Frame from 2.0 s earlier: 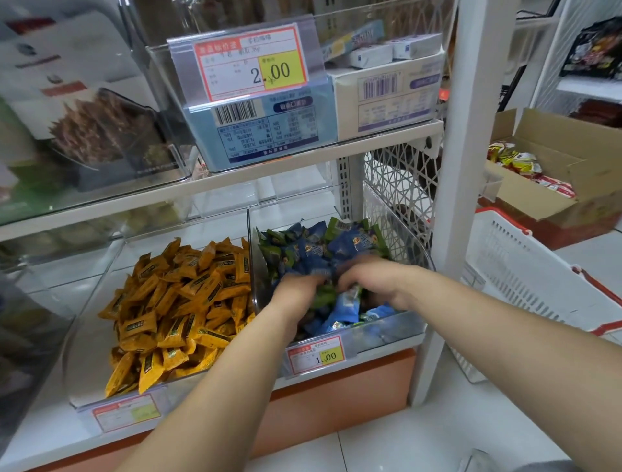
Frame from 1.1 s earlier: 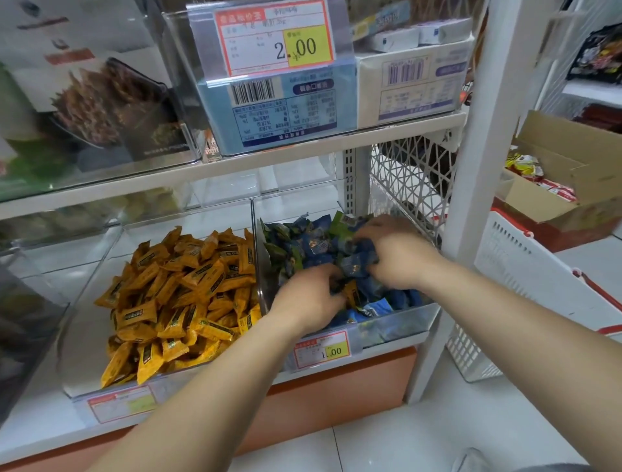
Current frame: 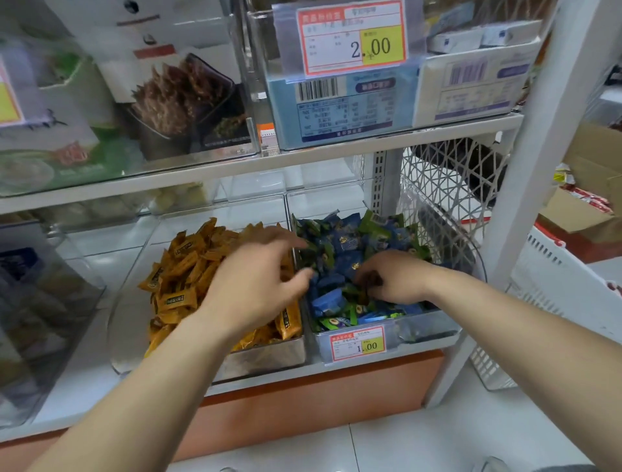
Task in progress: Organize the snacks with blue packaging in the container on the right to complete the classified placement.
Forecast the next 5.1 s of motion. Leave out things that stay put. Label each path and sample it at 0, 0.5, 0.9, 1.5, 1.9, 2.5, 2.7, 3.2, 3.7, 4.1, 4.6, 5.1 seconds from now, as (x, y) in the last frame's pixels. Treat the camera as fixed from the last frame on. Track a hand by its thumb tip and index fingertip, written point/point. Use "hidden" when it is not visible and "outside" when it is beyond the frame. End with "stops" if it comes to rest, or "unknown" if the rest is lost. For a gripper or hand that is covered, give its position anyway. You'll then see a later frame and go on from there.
bunch of blue and green snack packets: (350, 258) (350, 258) (350, 258) (350, 258) (350, 258) (350, 258) (350, 258) (355, 271) (353, 257) stops
left hand: (312, 268)/(304, 243) (321, 285)/(317, 266) (321, 279)/(317, 259) (265, 254)/(254, 220) (312, 274)/(308, 253) (314, 274)/(309, 258) (315, 272)/(309, 258) (314, 273)/(310, 261) (315, 275)/(312, 261) (314, 275)/(311, 260) (313, 276)/(310, 261) (337, 270)/(325, 228)
right hand: (368, 289)/(351, 283) (363, 298)/(353, 298) (355, 271)/(358, 272) (359, 297)/(367, 306) (353, 311)/(355, 304) (347, 299)/(342, 291) (340, 308)/(340, 301) (379, 256)/(372, 254) (340, 302)/(351, 294) (338, 305)/(344, 289) (331, 305)/(332, 285) (344, 256)/(337, 236)

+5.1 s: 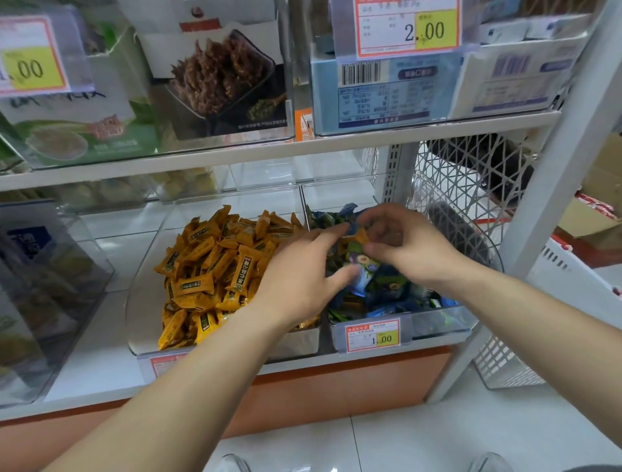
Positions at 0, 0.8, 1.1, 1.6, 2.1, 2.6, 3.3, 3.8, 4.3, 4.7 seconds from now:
yellow snack packet: hidden hidden hidden (347, 277) (307, 226) hidden hidden hidden hidden hidden
left hand: (358, 261)/(345, 219) (286, 237)/(276, 210) (318, 259)/(308, 235) (318, 258)/(310, 232) (299, 236)/(297, 217) (328, 267)/(314, 228) (326, 268)/(315, 230) (327, 269)/(314, 231) (329, 267)/(316, 230) (342, 249)/(332, 218)
right hand: (363, 248)/(358, 227) (374, 246)/(365, 246) (347, 296)/(343, 289) (356, 287)/(344, 271) (356, 228)/(353, 224) (347, 303)/(331, 280) (334, 296)/(317, 264) (323, 269)/(321, 271) (322, 267)/(316, 254) (336, 225)/(339, 227)

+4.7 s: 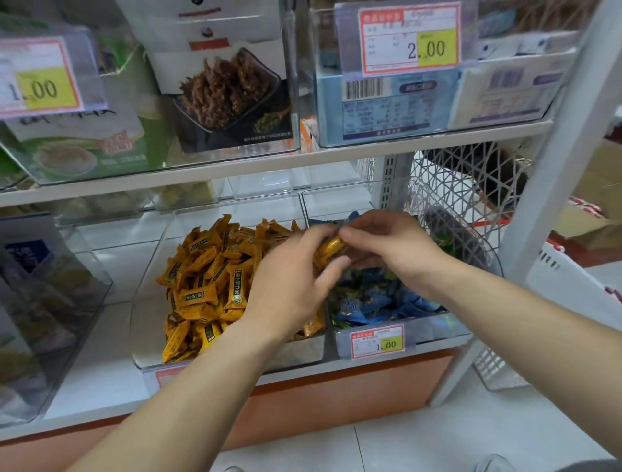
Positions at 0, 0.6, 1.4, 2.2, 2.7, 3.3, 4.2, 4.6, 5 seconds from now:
bunch of blue and green snack packets: (384, 290) (384, 290) (384, 290) (384, 266) (373, 275) (386, 255) (376, 278) (372, 256) (391, 245)
left hand: (346, 257)/(335, 226) (330, 270)/(314, 237) (263, 255)/(249, 233) (336, 276)/(335, 241) (338, 276)/(334, 240) (338, 277)/(335, 244) (335, 280)/(333, 236) stops
right hand: (340, 233)/(342, 235) (334, 270)/(339, 256) (382, 248)/(378, 234) (378, 274)/(400, 277) (343, 285)/(346, 287) (372, 225)/(387, 201) (339, 285)/(335, 250) (348, 250)/(347, 238) (378, 215)/(377, 207)

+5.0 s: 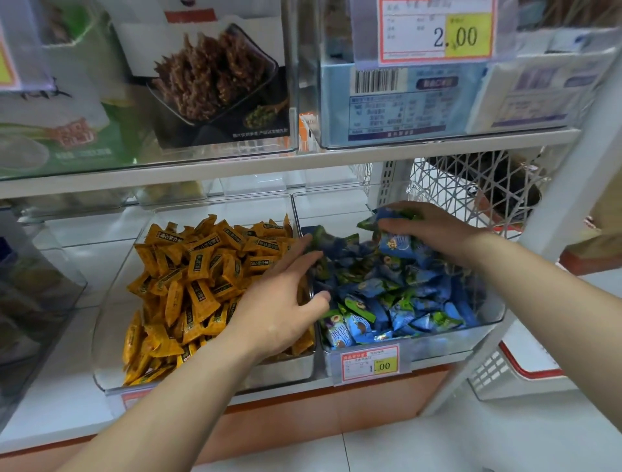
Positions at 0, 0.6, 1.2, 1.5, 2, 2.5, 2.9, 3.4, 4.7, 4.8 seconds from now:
yellow snack packet: hidden hidden hidden (390, 251) (410, 295) (411, 283) (411, 274) (354, 274) hidden hidden
yellow snack packet: hidden hidden hidden hidden hidden (382, 256) (372, 248) (343, 235) hidden hidden
bunch of blue and green snack packets: (394, 258) (395, 277) (375, 262) (375, 248) (380, 268) (387, 297) (387, 297) (387, 297) (375, 273) (374, 274)
left hand: (332, 292)/(329, 245) (368, 258)/(351, 259) (379, 231)/(364, 240) (369, 224)/(373, 219) (373, 223)/(362, 224) (378, 263)/(382, 249) (384, 221)/(378, 214) (377, 232)/(374, 244) (415, 247)/(384, 257) (416, 246)/(390, 255)
right hand: (379, 223)/(376, 213) (387, 237)/(388, 244) (375, 230)/(374, 237) (391, 209)/(377, 211) (394, 243)/(377, 222) (411, 300)/(415, 287) (433, 257)/(416, 253) (371, 258)/(373, 234) (377, 308)/(398, 253) (376, 305)/(397, 250)

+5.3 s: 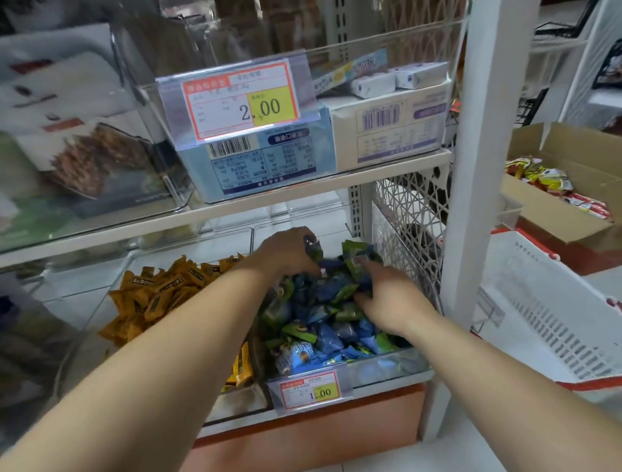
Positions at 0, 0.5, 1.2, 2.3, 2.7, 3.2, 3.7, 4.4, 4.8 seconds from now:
bunch of blue and green snack packets: (330, 292) (339, 300) (333, 294) (349, 281) (343, 286) (335, 279) (333, 287) (325, 305) (323, 293)
left hand: (320, 272)/(315, 241) (349, 272)/(329, 278) (351, 270)/(344, 277) (362, 294)/(327, 265) (355, 278)/(347, 275) (333, 253)/(335, 242) (272, 308)/(272, 272) (265, 323)/(275, 284) (267, 323)/(276, 289)
right hand: (355, 296)/(358, 271) (357, 313)/(376, 312) (336, 303)/(348, 249) (334, 309)/(354, 290) (344, 309)/(350, 276) (364, 282)/(350, 244) (289, 345)/(266, 332) (333, 299)/(332, 288) (317, 359)/(297, 317)

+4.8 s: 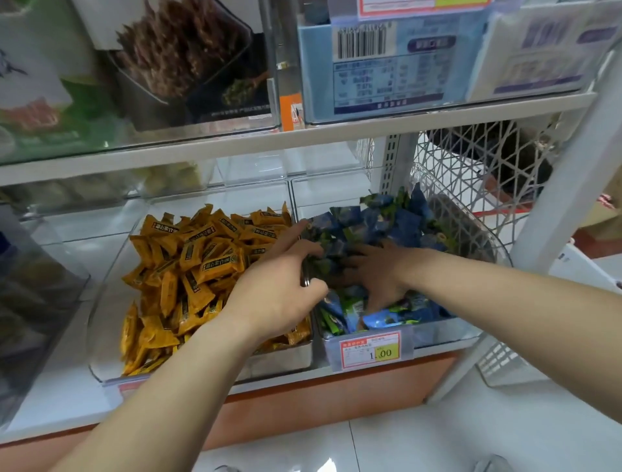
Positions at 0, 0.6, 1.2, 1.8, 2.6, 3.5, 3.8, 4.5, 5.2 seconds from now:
yellow snack packet: hidden hidden (343, 296) (343, 296) (339, 293) (360, 241) (360, 240) hidden hidden
bunch of blue and green snack packets: (379, 253) (363, 261) (370, 267) (398, 290) stops
left hand: (324, 280)/(330, 245) (325, 279)/(328, 247) (323, 285)/(330, 244) (323, 284)/(331, 246) (324, 284)/(332, 250) (349, 261)/(328, 212) (364, 246)/(354, 205) (267, 234)/(258, 205) (321, 276)/(304, 231)
right hand: (357, 321)/(330, 279) (372, 306)/(349, 249) (340, 235)/(350, 224) (346, 297)/(323, 276) (338, 309)/(333, 293) (344, 255)/(345, 241) (353, 238)/(354, 224) (355, 251)/(347, 255) (349, 308)/(342, 294)

